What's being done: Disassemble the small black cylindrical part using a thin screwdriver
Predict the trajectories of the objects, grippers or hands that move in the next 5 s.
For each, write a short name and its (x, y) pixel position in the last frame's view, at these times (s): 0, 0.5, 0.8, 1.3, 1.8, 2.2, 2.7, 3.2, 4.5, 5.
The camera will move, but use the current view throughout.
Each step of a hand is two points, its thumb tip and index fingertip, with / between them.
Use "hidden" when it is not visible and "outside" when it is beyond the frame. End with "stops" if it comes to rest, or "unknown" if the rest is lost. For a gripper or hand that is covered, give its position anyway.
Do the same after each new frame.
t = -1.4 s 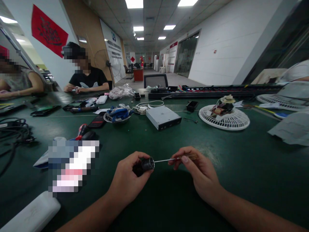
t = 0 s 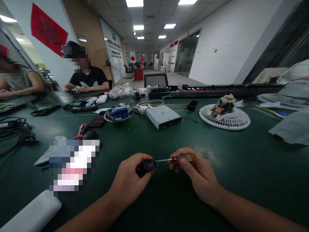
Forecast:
small black cylindrical housing: (147, 166) (146, 165) (139, 157) (149, 169) (158, 179) (158, 177) (160, 181) (161, 187) (146, 165) (147, 166)
thin screwdriver: (175, 159) (183, 156) (170, 163) (180, 153) (180, 151) (180, 151) (177, 151) (173, 154) (176, 163) (176, 164)
small round disc insert: (154, 165) (160, 185) (160, 185) (163, 175) (165, 176) (165, 175) hidden hidden (152, 164) (153, 165)
left hand: (150, 170)/(153, 161) (149, 169)/(152, 160) (144, 159)/(142, 150) (145, 175)/(153, 162) (160, 187)/(164, 173) (158, 185)/(163, 172) (160, 189)/(166, 175) (160, 193)/(169, 181) (148, 168)/(152, 161) (149, 169)/(154, 160)
right hand: (180, 158)/(173, 158) (189, 153)/(182, 155) (164, 189)/(163, 181) (168, 177)/(177, 172) (168, 176)/(177, 170) (169, 174)/(178, 169) (167, 175)/(175, 169) (169, 182)/(169, 174) (182, 160)/(173, 164) (182, 164)/(173, 165)

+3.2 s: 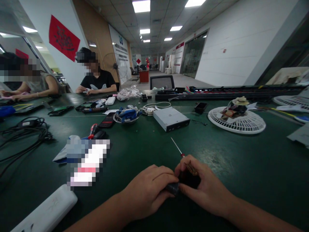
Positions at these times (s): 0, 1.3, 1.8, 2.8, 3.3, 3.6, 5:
small black cylindrical housing: (172, 188) (156, 166) (158, 167) (156, 164) (147, 151) (141, 148) (164, 174)
thin screwdriver: (183, 157) (188, 165) (188, 166) (186, 165) (175, 174) (178, 171) (193, 156)
small round disc insert: hidden (163, 165) (164, 167) (183, 204) hidden hidden hidden
left hand: (171, 194)/(180, 183) (158, 169)/(162, 162) (159, 170)/(164, 162) (156, 167)/(162, 158) (147, 154)/(148, 144) (143, 152)/(140, 141) (160, 179)/(167, 171)
right hand: (180, 184)/(180, 176) (193, 163)/(184, 166) (194, 166)/(184, 167) (190, 168)/(182, 167) (176, 209)/(179, 195) (178, 213)/(180, 192) (183, 167)/(196, 169)

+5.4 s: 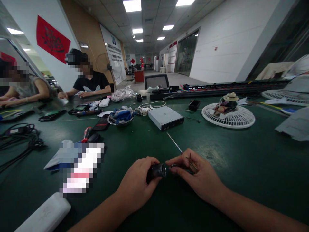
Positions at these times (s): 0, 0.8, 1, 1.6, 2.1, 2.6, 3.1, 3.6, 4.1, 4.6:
small black cylindrical housing: (158, 171) (161, 178) (166, 186) (167, 182) (146, 160) (151, 164) (152, 166) stops
thin screwdriver: (183, 155) (183, 156) (182, 160) (181, 159) (183, 157) (181, 164) (182, 164) (183, 169) (182, 167) (182, 166)
small round disc insert: (171, 166) (170, 176) (166, 173) (158, 164) (152, 158) (157, 162) (159, 165) stops
left hand: (157, 178)/(159, 168) (162, 185)/(166, 174) (165, 188)/(171, 180) (165, 189)/(172, 176) (150, 164)/(147, 155) (153, 168)/(153, 159) (154, 170)/(155, 162) stops
right hand: (173, 168)/(186, 168) (174, 175)/(188, 171) (174, 180)/(184, 171) (174, 183)/(182, 172) (193, 158)/(176, 154) (181, 157)/(176, 165) (182, 156)/(176, 165) (183, 158)/(177, 171) (182, 158)/(177, 170) (184, 156)/(178, 168)

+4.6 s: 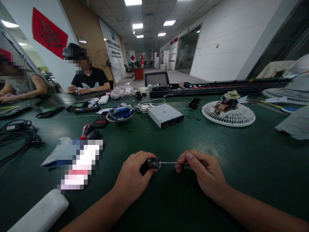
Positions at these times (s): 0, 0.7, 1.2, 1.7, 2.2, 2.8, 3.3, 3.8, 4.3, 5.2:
small black cylindrical housing: (152, 164) (151, 162) (145, 157) (152, 163) (160, 177) (162, 178) (162, 179) (163, 181) (163, 178) (151, 161)
thin screwdriver: (182, 163) (182, 164) (173, 157) (181, 154) (178, 158) (176, 158) (173, 159) (172, 160) (176, 157) (181, 162)
small round disc insert: (158, 163) (174, 170) (174, 170) (169, 166) (167, 176) hidden hidden hidden hidden (157, 161)
left hand: (153, 168)/(156, 158) (153, 167)/(155, 158) (149, 160)/(147, 152) (153, 168)/(154, 159) (162, 181)/(165, 173) (165, 185)/(167, 174) (166, 187)/(167, 175) (165, 189)/(169, 178) (165, 187)/(167, 174) (152, 165)/(153, 156)
right hand: (184, 153)/(177, 165) (184, 155)/(176, 166) (172, 176)/(170, 167) (174, 169)/(178, 161) (171, 176)/(177, 168) (173, 180)/(174, 169) (173, 183)/(170, 169) (172, 181)/(171, 170) (174, 176)/(170, 164) (188, 157)/(180, 161)

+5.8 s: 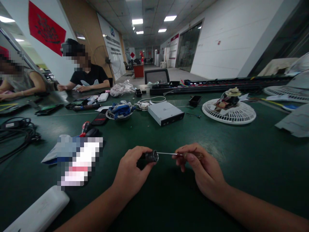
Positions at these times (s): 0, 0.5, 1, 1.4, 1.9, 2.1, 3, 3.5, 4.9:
small black cylindrical housing: (150, 157) (151, 160) (145, 157) (146, 158) (148, 160) (154, 166) (160, 174) (162, 178) (151, 159)
thin screwdriver: (180, 154) (182, 160) (184, 150) (175, 153) (176, 152) (179, 151) (179, 156) (177, 154) (182, 161)
small round disc insert: (156, 156) (158, 159) (168, 160) (168, 160) (168, 160) (166, 165) (167, 173) hidden (156, 158)
left hand: (152, 161)/(152, 153) (152, 163)/(154, 156) (146, 160)/(150, 153) (144, 162)/(151, 152) (147, 164)/(154, 155) (153, 169)/(160, 160) (164, 183)/(168, 167) (165, 185)/(170, 169) (153, 165)/(156, 153)
right hand: (188, 155)/(180, 154) (188, 157)/(178, 159) (192, 148)/(182, 149) (173, 166)/(169, 157) (174, 165)/(171, 159) (172, 169)/(174, 160) (171, 179)/(179, 172) (173, 175)/(177, 170) (184, 155)/(176, 164)

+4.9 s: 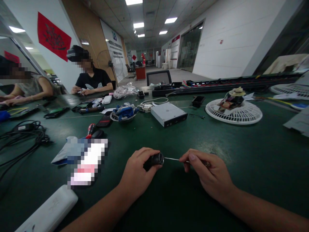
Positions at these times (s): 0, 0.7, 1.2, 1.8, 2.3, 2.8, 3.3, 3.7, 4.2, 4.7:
small black cylindrical housing: (155, 160) (159, 166) (158, 163) (159, 164) (157, 163) (159, 164) (158, 164) (159, 166) (158, 164) (153, 159)
thin screwdriver: (186, 162) (188, 162) (187, 164) (188, 165) (187, 169) (188, 168) (187, 165) (187, 165) (189, 166) (184, 158)
small round disc insert: (161, 159) (162, 161) (163, 162) (164, 164) (163, 163) (164, 163) (163, 163) (165, 165) (169, 168) (178, 197)
right hand: (189, 155)/(180, 164) (187, 152)/(181, 164) (188, 152)/(181, 164) (189, 156)/(181, 167) (189, 162)/(181, 172) (191, 162)/(181, 172) (192, 158)/(182, 168) (190, 159)/(182, 169) (189, 156)/(182, 169) (182, 164)/(175, 165)

